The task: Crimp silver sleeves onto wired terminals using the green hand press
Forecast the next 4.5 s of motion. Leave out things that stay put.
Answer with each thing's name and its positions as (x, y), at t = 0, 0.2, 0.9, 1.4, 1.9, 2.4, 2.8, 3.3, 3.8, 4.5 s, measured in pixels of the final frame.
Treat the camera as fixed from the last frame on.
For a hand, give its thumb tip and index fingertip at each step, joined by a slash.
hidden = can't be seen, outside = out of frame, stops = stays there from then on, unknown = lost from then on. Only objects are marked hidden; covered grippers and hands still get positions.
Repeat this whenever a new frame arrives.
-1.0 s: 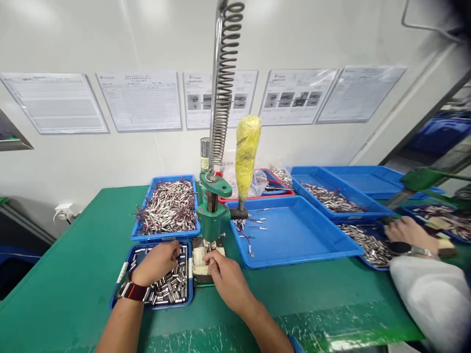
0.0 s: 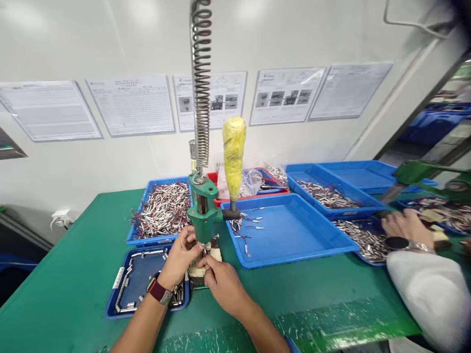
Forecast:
yellow-wrapped press lever: (234, 151) (234, 151) (252, 175) (234, 152) (234, 152) (234, 152) (234, 152) (234, 152) (234, 152) (256, 190)
wired terminal: (204, 253) (206, 255) (201, 250) (205, 250) (158, 213) hidden hidden hidden hidden hidden
wired terminal: hidden hidden hidden hidden hidden (235, 238) (201, 256) (202, 250) (205, 254) (200, 249)
silver sleeve: hidden hidden hidden hidden hidden hidden (182, 240) (194, 237) (200, 248) hidden
left hand: (205, 244)/(203, 233) (204, 244)/(201, 236) (205, 253)/(204, 240) (204, 248)/(206, 241) (167, 218)/(163, 212) (169, 258)/(175, 259) (183, 239)/(180, 238) (198, 237)/(196, 230) (205, 245)/(203, 237) (205, 252)/(205, 239)
right hand: (209, 272)/(197, 269) (208, 273)/(196, 269) (241, 123)/(225, 151) (248, 220)/(245, 220) (247, 245)/(246, 244) (238, 238)/(234, 238) (207, 257)/(198, 257) (209, 268)/(196, 266) (204, 273)/(196, 275) (282, 147)/(246, 180)

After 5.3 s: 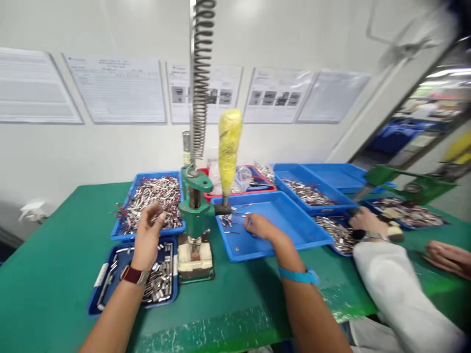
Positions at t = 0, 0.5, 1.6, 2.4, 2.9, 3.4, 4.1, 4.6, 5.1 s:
wired terminal: (244, 217) (239, 218) (195, 248) (192, 246) (193, 244) (172, 212) hidden hidden hidden
wired terminal: hidden hidden hidden hidden hidden hidden (245, 214) (226, 243) (192, 248)
left hand: (164, 218)/(161, 209) (154, 254)/(161, 253) (195, 240)/(192, 233) (196, 246)/(196, 233) (192, 245)/(195, 236) (172, 218)/(169, 208) (154, 253)/(159, 254) (156, 254)/(160, 251) (175, 235)/(176, 235)
right hand: (249, 227)/(246, 227) (237, 222)/(236, 220) (197, 267)/(186, 266) (238, 102)/(220, 115) (239, 175)/(229, 169) (249, 224)/(246, 221) (248, 216)/(248, 216) (221, 242)/(218, 241) (198, 252)/(189, 253)

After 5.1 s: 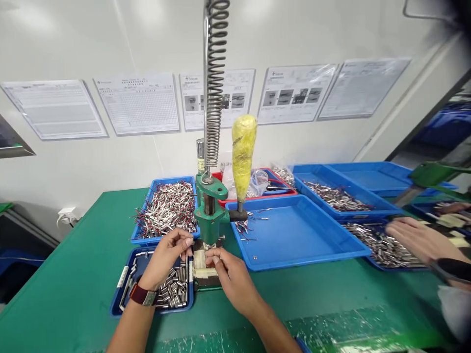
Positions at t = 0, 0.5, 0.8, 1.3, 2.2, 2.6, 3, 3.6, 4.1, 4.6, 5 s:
yellow-wrapped press lever: (243, 150) (243, 150) (243, 150) (242, 152) (242, 150) (242, 150) (242, 150) (242, 150) (242, 150) (242, 150) (287, 203)
wired terminal: hidden hidden hidden hidden hidden (257, 232) (234, 241) (208, 253) stops
silver sleeve: (191, 239) (204, 244) (207, 246) hidden hidden hidden hidden hidden hidden hidden hidden
silver sleeve: hidden hidden hidden hidden hidden hidden (176, 257) (200, 238) (205, 244) hidden hidden
left hand: (191, 239)/(192, 239) (206, 241)/(206, 232) (211, 243)/(210, 233) (212, 251)/(212, 235) (208, 239)/(211, 231) (161, 251)/(165, 252) (177, 256)/(178, 257) (197, 238)/(198, 236) (211, 242)/(209, 232) (212, 245)/(209, 239) (211, 250)/(210, 237)
right hand: (214, 256)/(205, 257) (214, 270)/(201, 269) (213, 273)/(201, 270) (262, 148)/(261, 135) unknown

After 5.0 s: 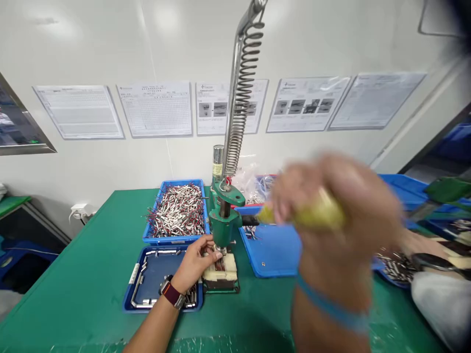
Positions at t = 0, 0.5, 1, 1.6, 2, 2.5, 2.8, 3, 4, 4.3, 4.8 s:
yellow-wrapped press lever: (305, 211) (262, 158) stops
wired terminal: hidden hidden hidden (258, 229) (259, 223) (264, 226) (274, 218) (277, 214) (228, 255) (218, 254) (219, 253)
silver sleeve: hidden hidden hidden hidden hidden hidden hidden hidden (211, 235) (209, 238) (219, 247)
left hand: (223, 253)/(221, 240) (223, 249)/(226, 243) (181, 217)/(169, 202) (147, 260)/(145, 252) (136, 273)/(133, 258) (136, 280)/(135, 263) (137, 303)/(148, 299) (141, 302)/(150, 297) (211, 234)/(212, 233) (209, 238)/(208, 236) (224, 245)/(221, 234)
right hand: (259, 165)/(255, 154) (257, 212)/(252, 208) (266, 229)/(257, 226) (262, 231)/(260, 230) (260, 224)/(261, 224) (264, 227)/(260, 227) (271, 219)/(272, 219) (276, 213)/(279, 214) (234, 259)/(226, 256) (223, 265)/(213, 264) (223, 274)/(211, 270)

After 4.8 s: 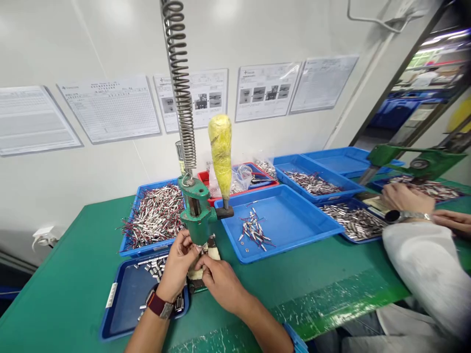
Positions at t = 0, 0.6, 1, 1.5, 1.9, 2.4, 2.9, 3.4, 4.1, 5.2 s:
yellow-wrapped press lever: (221, 149) (221, 149) (250, 197) (221, 149) stops
wired terminal: hidden hidden hidden hidden hidden (260, 201) (199, 253) (200, 253) (201, 254) (149, 230)
silver sleeve: hidden hidden hidden hidden hidden hidden (188, 238) (197, 247) hidden hidden
left hand: (202, 244)/(198, 233) (202, 251)/(201, 236) (203, 251)/(203, 239) (203, 245)/(205, 237) (148, 250)/(151, 249) (155, 281)/(157, 282) (190, 236)/(189, 235) (203, 245)/(202, 233) (204, 254)/(204, 237) (158, 227)/(151, 215)
right hand: (207, 272)/(195, 271) (237, 174)/(233, 170) (267, 142)/(242, 182) (253, 218)/(249, 219) (243, 234)/(240, 234) (258, 201)/(261, 200) (205, 265)/(195, 266) (208, 272)/(196, 272) (219, 105)/(210, 115) (250, 235)/(248, 235)

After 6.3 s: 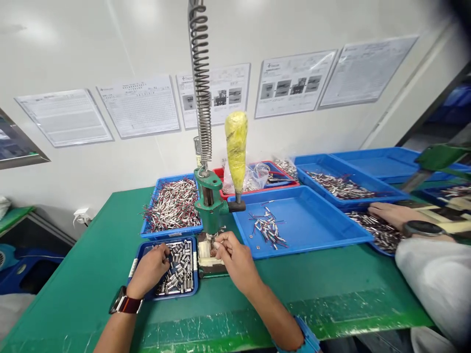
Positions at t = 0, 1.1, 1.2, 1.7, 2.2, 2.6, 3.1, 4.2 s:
wired terminal: (216, 242) (213, 243) (214, 243) (211, 241) (209, 238) (211, 238) (207, 236) hidden
left hand: (163, 260)/(168, 256) (215, 234)/(212, 223) (214, 235)/(212, 223) (214, 241)/(213, 228) (212, 238)/(214, 229) (214, 234)/(215, 226) (208, 231)/(213, 224) (209, 221)/(214, 222)
right hand: (217, 243)/(217, 246) (216, 260)/(206, 257) (215, 262)/(205, 261) (242, 136)/(241, 127) (249, 185)/(243, 180) (260, 228)/(259, 227) (263, 211)/(266, 212) (268, 210)/(262, 206)

